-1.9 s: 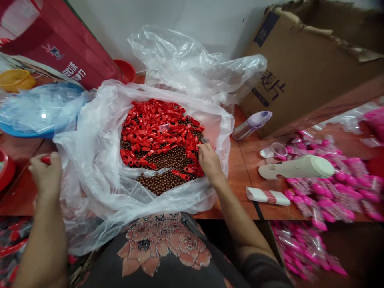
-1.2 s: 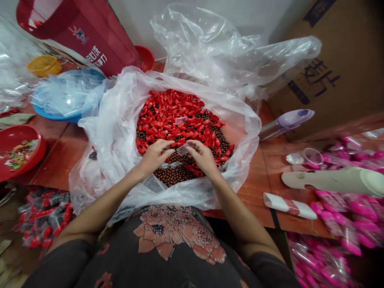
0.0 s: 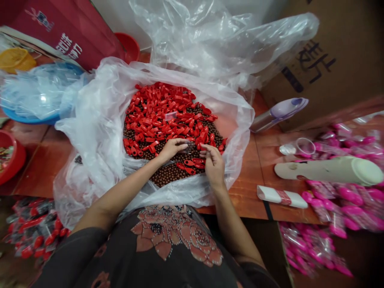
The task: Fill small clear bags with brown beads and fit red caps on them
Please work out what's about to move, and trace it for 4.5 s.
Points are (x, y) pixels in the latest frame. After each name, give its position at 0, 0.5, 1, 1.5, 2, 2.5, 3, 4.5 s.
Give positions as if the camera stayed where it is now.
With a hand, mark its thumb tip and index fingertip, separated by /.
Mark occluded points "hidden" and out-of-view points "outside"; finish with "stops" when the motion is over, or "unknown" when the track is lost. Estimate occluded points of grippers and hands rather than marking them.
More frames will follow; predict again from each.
small clear plastic container: (187, 146) (171, 150) (164, 154) (168, 160) (168, 163) (168, 162) (170, 167) (66, 161)
red plastic cap: hidden hidden hidden (177, 153) (175, 158) (174, 158) (173, 159) (66, 157)
left hand: (190, 146)/(190, 143) (172, 156)/(172, 145) (165, 159)/(168, 149) (169, 163)/(172, 154) (172, 166)/(176, 158) (174, 164)/(174, 152) (172, 165)/(169, 148) (63, 146)/(62, 150)
right hand: (208, 152)/(201, 146) (190, 145)/(185, 141) (181, 149)/(179, 143) (185, 158)/(178, 150) (183, 165)/(177, 158) (178, 165)/(179, 152) (168, 174)/(172, 151) (160, 178)/(155, 167)

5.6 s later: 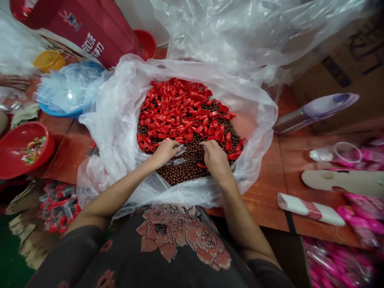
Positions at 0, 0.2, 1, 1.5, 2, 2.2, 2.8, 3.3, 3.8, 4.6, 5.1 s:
small clear plastic container: (179, 150) (194, 146) (195, 142) (174, 149) (182, 156) (183, 157) (186, 159) (184, 159) (187, 156) (179, 155) (168, 149)
left hand: (180, 150)/(182, 150) (195, 146)/(197, 144) (197, 147)/(197, 139) (175, 155)/(176, 145) (181, 164)/(184, 153) (181, 163)/(184, 152) (185, 166)/(188, 155) (184, 166)/(187, 154) (187, 165)/(190, 150) (180, 161)/(181, 150) (169, 154)/(170, 144)
right hand: (206, 149)/(198, 145) (216, 152)/(207, 147) (220, 153)/(211, 144) (192, 153)/(189, 152) (184, 152)/(182, 151) (187, 151)/(182, 148) (188, 151)/(186, 147) (201, 145)/(202, 136) (199, 145)/(200, 139) (193, 155)/(182, 141) (187, 144)/(185, 144)

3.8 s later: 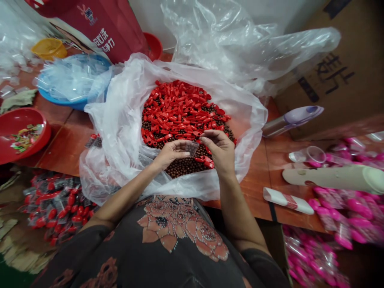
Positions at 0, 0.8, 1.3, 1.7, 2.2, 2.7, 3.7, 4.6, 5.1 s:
small clear plastic container: (191, 148) (183, 147) (174, 141) (181, 144) (182, 147) (182, 151) (183, 150) (183, 163) (175, 167)
red plastic cap: hidden hidden (185, 139) (194, 140) (188, 145) (188, 150) (188, 149) (184, 154) (175, 158)
left hand: (191, 155)/(193, 143) (184, 151)/(185, 142) (175, 145)/(175, 137) (181, 150)/(181, 140) (186, 152)/(187, 141) (187, 157)/(189, 142) (189, 155)/(190, 142) (178, 143)/(187, 143) (176, 151)/(181, 145)
right hand: (203, 137)/(204, 132) (196, 147)/(188, 134) (188, 140)/(185, 140) (199, 137)/(203, 127) (194, 147)/(190, 141) (198, 156)/(188, 146) (191, 156)/(189, 144) (176, 169)/(182, 147) (168, 172)/(175, 157)

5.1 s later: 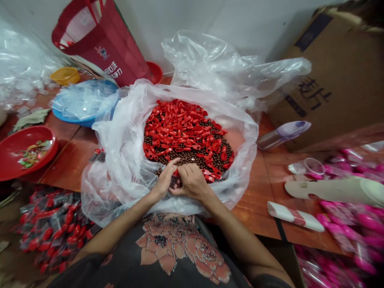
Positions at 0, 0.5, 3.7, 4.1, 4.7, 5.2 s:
small clear plastic container: (175, 181) (92, 145) hidden hidden hidden hidden
red plastic cap: (176, 172) (89, 142) hidden hidden hidden hidden
blue bowl of clear containers: (86, 102) (86, 102) (151, 92) (150, 93) (154, 99) (154, 99)
left hand: (177, 164)/(181, 159) (97, 139)/(92, 140) (135, 110)/(131, 105) (131, 102)/(123, 94) (179, 129)/(178, 122) (150, 143)/(150, 139)
right hand: (168, 185)/(175, 170) (190, 175)/(188, 176) (175, 136)/(174, 131) (185, 137)/(181, 131) (185, 166)/(180, 161) (179, 178)/(170, 175)

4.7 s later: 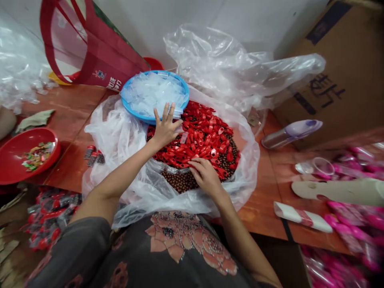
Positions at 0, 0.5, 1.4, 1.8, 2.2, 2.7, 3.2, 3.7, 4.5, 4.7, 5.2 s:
small clear plastic container: hidden hidden (172, 185) (189, 182) (198, 179) (192, 174) (187, 170) (190, 171) (190, 177) (189, 177) (191, 185)
red plastic cap: hidden hidden hidden hidden hidden hidden (215, 171) (210, 170) (198, 173) (195, 173) (194, 175)
left hand: (185, 131)/(183, 124) (155, 146)/(154, 141) (172, 187)/(177, 179) (191, 185)/(190, 182) (201, 183)/(198, 176) (193, 180)/(194, 169) (189, 175)/(189, 165) (191, 177)/(191, 167) (195, 182)/(197, 173) (195, 182)/(197, 175) (186, 166)/(196, 174)
right hand: (192, 169)/(186, 163) (184, 180)/(175, 177) (192, 196)/(189, 200) (208, 190)/(205, 190) (218, 179)/(214, 173) (208, 178)/(207, 171) (208, 172)/(209, 168) (209, 173)/(211, 159) (200, 175)/(198, 169) (199, 177)/(194, 171) (187, 189)/(192, 169)

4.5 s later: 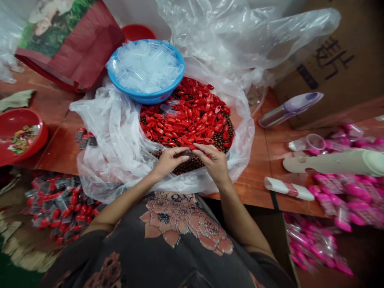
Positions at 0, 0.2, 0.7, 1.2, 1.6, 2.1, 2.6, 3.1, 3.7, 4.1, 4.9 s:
small clear plastic container: (184, 154) (182, 154) (185, 161) (179, 166) (178, 166) (181, 166) (180, 165) (181, 167) hidden hidden hidden
red plastic cap: (192, 149) (189, 149) (187, 151) (179, 157) (179, 157) (180, 157) (180, 156) (180, 158) hidden hidden hidden
left hand: (189, 158)/(191, 150) (189, 158)/(191, 151) (179, 142)/(190, 150) (183, 151)/(188, 147) (180, 151)/(188, 148) (173, 146)/(187, 154) (175, 146)/(186, 154) (180, 150)/(186, 152) (97, 127)/(108, 132) (100, 107)/(100, 106) (170, 152)/(173, 146)
right hand: (194, 151)/(192, 145) (193, 153)/(188, 147) (181, 166)/(185, 145) (177, 172)/(181, 148) (176, 171)/(179, 150) (176, 170)/(180, 151) (176, 170)/(180, 150) (176, 170)/(178, 152) (175, 169)/(174, 152) (182, 163)/(176, 159) (192, 164)/(190, 163)

